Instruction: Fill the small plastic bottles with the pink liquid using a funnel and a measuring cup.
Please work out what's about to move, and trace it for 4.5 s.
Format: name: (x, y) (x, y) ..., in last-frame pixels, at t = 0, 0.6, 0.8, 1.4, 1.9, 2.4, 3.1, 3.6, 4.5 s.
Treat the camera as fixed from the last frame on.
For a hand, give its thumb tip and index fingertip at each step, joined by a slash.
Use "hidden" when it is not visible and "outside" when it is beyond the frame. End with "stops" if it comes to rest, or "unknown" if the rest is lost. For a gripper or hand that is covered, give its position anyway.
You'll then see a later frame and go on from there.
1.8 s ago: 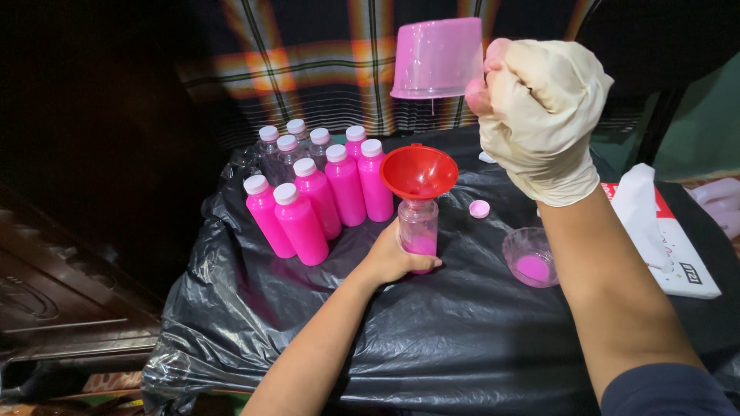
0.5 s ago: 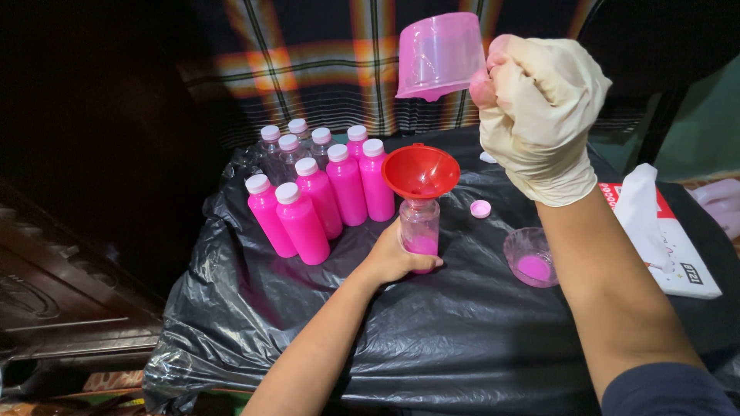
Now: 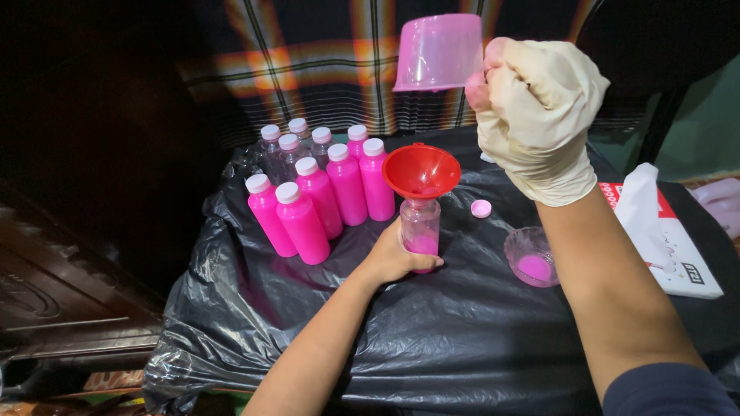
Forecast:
small clear plastic measuring cup: (439, 53) (436, 60) (437, 58) (441, 51) (433, 64) (425, 68) (426, 140) (417, 151) (431, 129)
left hand: (441, 263)/(429, 222) (440, 263)/(429, 223) (440, 262)/(429, 222) (440, 262)/(430, 222) (441, 263)/(429, 224) (441, 264)/(430, 215) (447, 264)/(429, 204) (446, 268)/(427, 205) (442, 281)/(409, 222)
right hand: (477, 76)/(497, 81) (481, 65)/(494, 83) (479, 67)/(489, 76) (484, 68)/(494, 89) (470, 73)/(483, 82) (461, 75)/(471, 93) (462, 148)/(455, 155) (450, 164)/(456, 173) (458, 125)/(461, 146)

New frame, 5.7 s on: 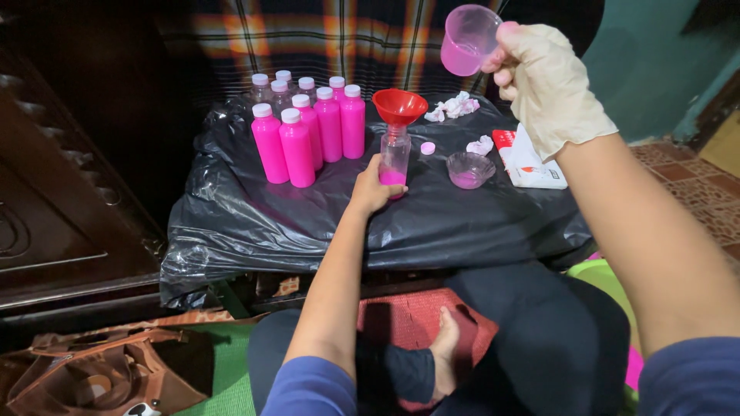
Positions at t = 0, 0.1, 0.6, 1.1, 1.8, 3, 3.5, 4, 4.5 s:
small clear plastic measuring cup: (469, 40) (471, 40) (468, 53) (452, 61) (642, 169) (679, 263) (629, 294) (605, 313) (599, 320)
left hand: (406, 190)/(389, 161) (407, 190)/(389, 160) (407, 190)/(391, 162) (407, 187)/(391, 159) (410, 183)/(380, 141) (402, 160)/(360, 116) (406, 186)/(386, 161) (403, 192)/(379, 161) (402, 192)/(378, 159)
right hand: (500, 30)/(498, 52) (502, 29)/(500, 50) (496, 43)/(493, 63) (473, 51)/(472, 72) (672, 169)/(671, 179) (707, 267)/(711, 274) (646, 294)/(647, 302) (606, 310)/(604, 323) (597, 324)/(601, 334)

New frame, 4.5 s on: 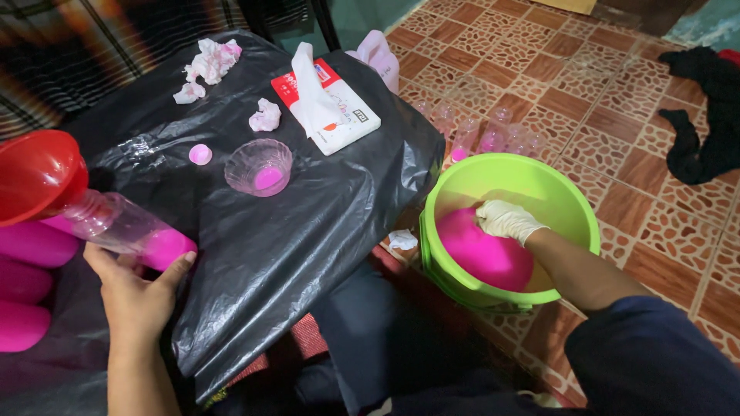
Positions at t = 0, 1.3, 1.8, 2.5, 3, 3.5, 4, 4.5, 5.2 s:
left hand: (191, 257)/(114, 238) (186, 259)/(97, 236) (185, 259)/(97, 234) (187, 259)/(98, 234) (188, 259)/(97, 235) (187, 259)/(100, 235) stops
right hand: (475, 221)/(481, 226) (475, 226)/(485, 227) (476, 224)/(485, 230) (482, 221)/(484, 224) (476, 223)/(485, 227) (485, 232)/(489, 237) (480, 234)/(484, 239) (478, 220)/(480, 223) (472, 228)/(478, 239)

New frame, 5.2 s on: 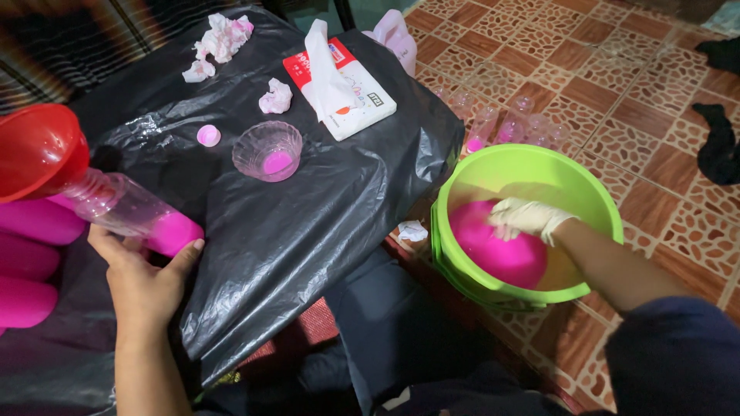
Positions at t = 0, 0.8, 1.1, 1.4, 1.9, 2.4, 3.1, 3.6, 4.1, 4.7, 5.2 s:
small clear plastic measuring cup: (495, 216) (506, 197) (507, 195) (507, 197) (507, 195) stops
left hand: (198, 246)/(114, 219) (183, 244)/(139, 205) (187, 243)/(150, 214) stops
right hand: (486, 222)/(491, 233) (516, 191)/(524, 208) (519, 189)/(521, 204) (518, 192)/(523, 208) (518, 190)/(521, 205) (518, 190)/(524, 204) (521, 186)/(523, 200) stops

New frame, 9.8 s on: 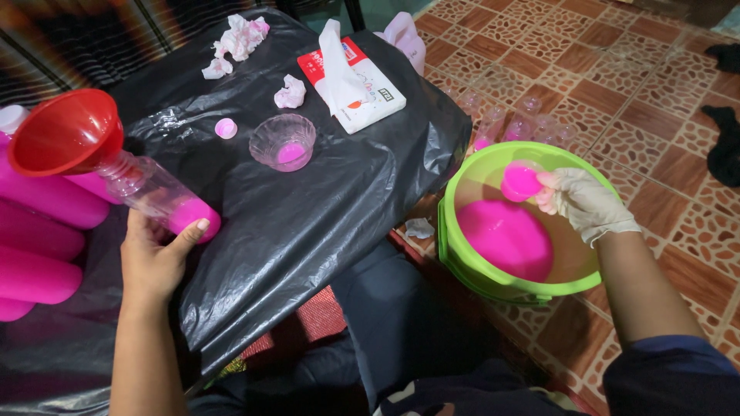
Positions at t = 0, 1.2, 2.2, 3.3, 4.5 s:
small clear plastic measuring cup: (523, 181) (520, 182) (364, 10) outside outside
left hand: (204, 225)/(168, 196) (205, 223)/(168, 194) (206, 222)/(171, 191) (208, 225)/(177, 200) (210, 228)/(197, 198)
right hand: (537, 175)/(538, 190) (532, 176)/(536, 187) outside/(422, 13) outside outside

